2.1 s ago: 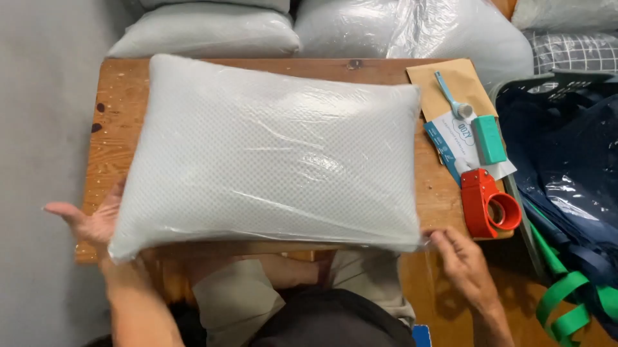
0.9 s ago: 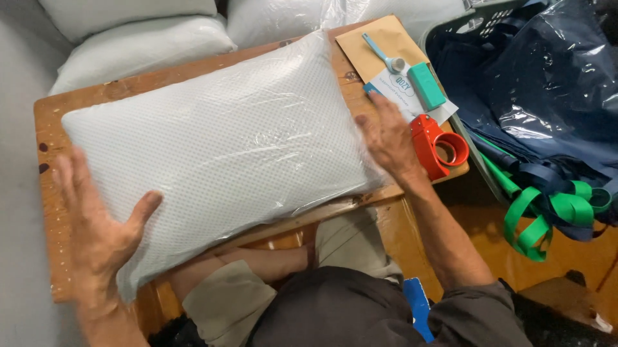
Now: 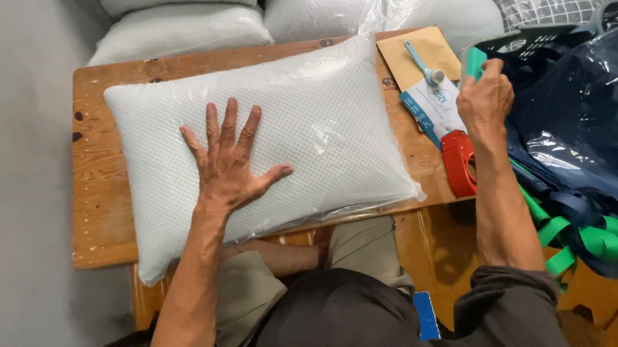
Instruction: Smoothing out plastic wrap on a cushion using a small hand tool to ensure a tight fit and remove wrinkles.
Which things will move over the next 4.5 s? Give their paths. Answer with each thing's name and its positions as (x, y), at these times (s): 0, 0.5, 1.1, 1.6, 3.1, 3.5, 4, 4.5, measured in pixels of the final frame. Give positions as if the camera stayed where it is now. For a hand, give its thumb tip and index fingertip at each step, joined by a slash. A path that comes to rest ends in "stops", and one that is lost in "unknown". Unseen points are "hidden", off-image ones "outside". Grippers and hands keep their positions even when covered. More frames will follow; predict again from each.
teal rectangular hand brush: (473, 69) (206, 77) (359, 50) (291, 34) (237, 112) (361, 73) (383, 77) (260, 128)
left hand: (290, 173)/(257, 109) (294, 184)/(259, 129) (299, 187)/(263, 127) (271, 157)/(208, 82) (246, 143)/(201, 102) (266, 136)/(208, 93) (258, 144)/(205, 86) (260, 183)/(216, 113)
right hand: (471, 76)/(485, 68) (210, 91)/(211, 89) (366, 60)/(364, 54) (309, 59)/(296, 25) (241, 143)/(237, 113) (357, 83)/(366, 70) (384, 80)/(389, 78) (272, 144)/(262, 124)

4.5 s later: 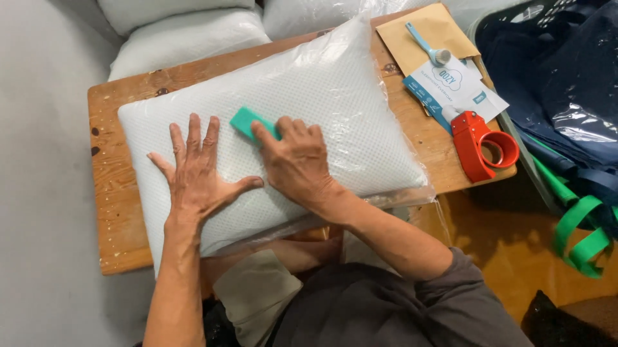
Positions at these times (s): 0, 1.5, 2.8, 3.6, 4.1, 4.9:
teal rectangular hand brush: (255, 127) (268, 144) (271, 165) (414, 133) (296, 172) (414, 176)
left hand: (261, 182)/(214, 116) (265, 190)/(213, 117) (258, 205)/(210, 117) (256, 201)/(208, 118) (254, 200)/(208, 114) (262, 202)/(218, 129)
right hand: (269, 142)/(258, 123) (282, 163)/(270, 139) (282, 192)/(269, 166) (418, 143)/(436, 122) (305, 194)/(296, 169) (392, 199)/(442, 170)

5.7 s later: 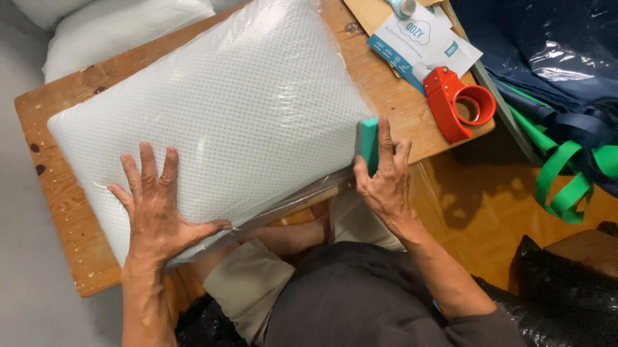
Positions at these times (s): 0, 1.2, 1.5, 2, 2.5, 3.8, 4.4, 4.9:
teal rectangular hand brush: (368, 145) (420, 101) stops
left hand: (230, 230)/(169, 150) (230, 233)/(167, 158) (230, 233)/(166, 158) (232, 233)/(168, 161) (233, 232)/(169, 166) stops
right hand: (361, 159)/(385, 118) (356, 71)/(359, 89) (350, 80)/(342, 76) (340, 115)/(336, 105) (353, 94)/(348, 82) (354, 81)/(340, 94) (359, 86)/(354, 84) (344, 111)/(346, 93)

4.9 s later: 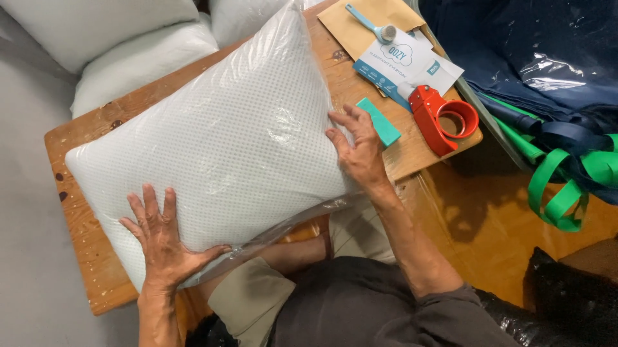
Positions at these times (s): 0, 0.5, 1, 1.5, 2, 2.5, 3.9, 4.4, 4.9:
teal rectangular hand brush: (380, 121) (380, 121) (363, 122) (275, 183) (233, 232) (397, 153) (223, 34) (265, 37) (355, 160)
left hand: (229, 249)/(167, 190) (230, 249)/(169, 190) (230, 252)/(170, 186) (227, 251)/(168, 178) (220, 246)/(164, 177) (217, 258)/(162, 178) (220, 200)/(140, 163) (211, 192)/(142, 155) (207, 189)/(143, 149)
right hand: (330, 131)/(330, 114) (323, 135)/(337, 104) (376, 127)/(388, 112) (311, 176)/(331, 154) (267, 224)/(274, 210) (400, 155)/(427, 139) (254, 24)/(261, 31) (303, 49)/(282, 19) (382, 171)/(362, 145)

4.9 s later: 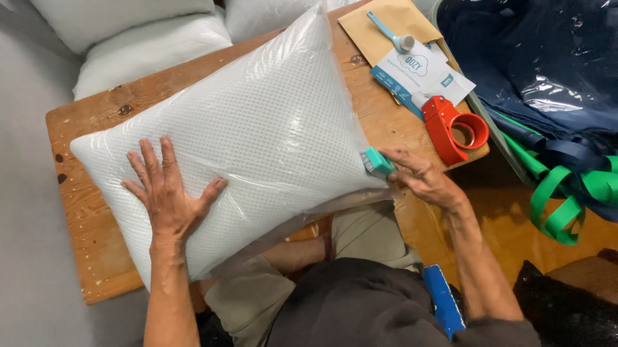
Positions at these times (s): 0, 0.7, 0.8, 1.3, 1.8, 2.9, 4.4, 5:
teal rectangular hand brush: (380, 163) (286, 174) (259, 156) (226, 147) (142, 169) (196, 170) (113, 217) (180, 202)
left hand: (224, 181)/(161, 136) (199, 170)/(143, 156) (229, 177)/(190, 163) (249, 155)/(199, 126) (164, 170)/(116, 156) (217, 177)/(180, 156) (127, 216)/(86, 211) (201, 196)/(154, 190)
right hand: (394, 177)/(378, 150) (291, 198)/(307, 163) (259, 179)/(278, 148) (257, 108)/(244, 100) (260, 117)/(252, 103) (262, 115)/(253, 104) stops

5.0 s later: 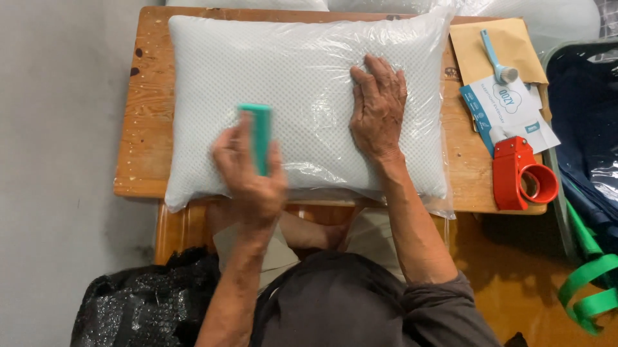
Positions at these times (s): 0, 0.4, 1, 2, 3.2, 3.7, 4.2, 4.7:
teal rectangular hand brush: (256, 137) (231, 139) (220, 152) (332, 183) (150, 188) (177, 148) (361, 84) (177, 73)
left hand: (273, 140)/(241, 116) (248, 143)/(218, 120) (238, 156)/(204, 139) (342, 190)/(335, 176) (162, 187)/(128, 184) (180, 151)/(175, 139) (370, 106)/(366, 67) (188, 81)/(168, 67)
right hand: (358, 85)/(352, 71) (360, 87)/(354, 72) (362, 86)/(353, 72) (360, 86)/(353, 71) (359, 85)/(354, 71) (354, 91)/(350, 77) (388, 89)/(391, 61) (378, 94)/(377, 66)

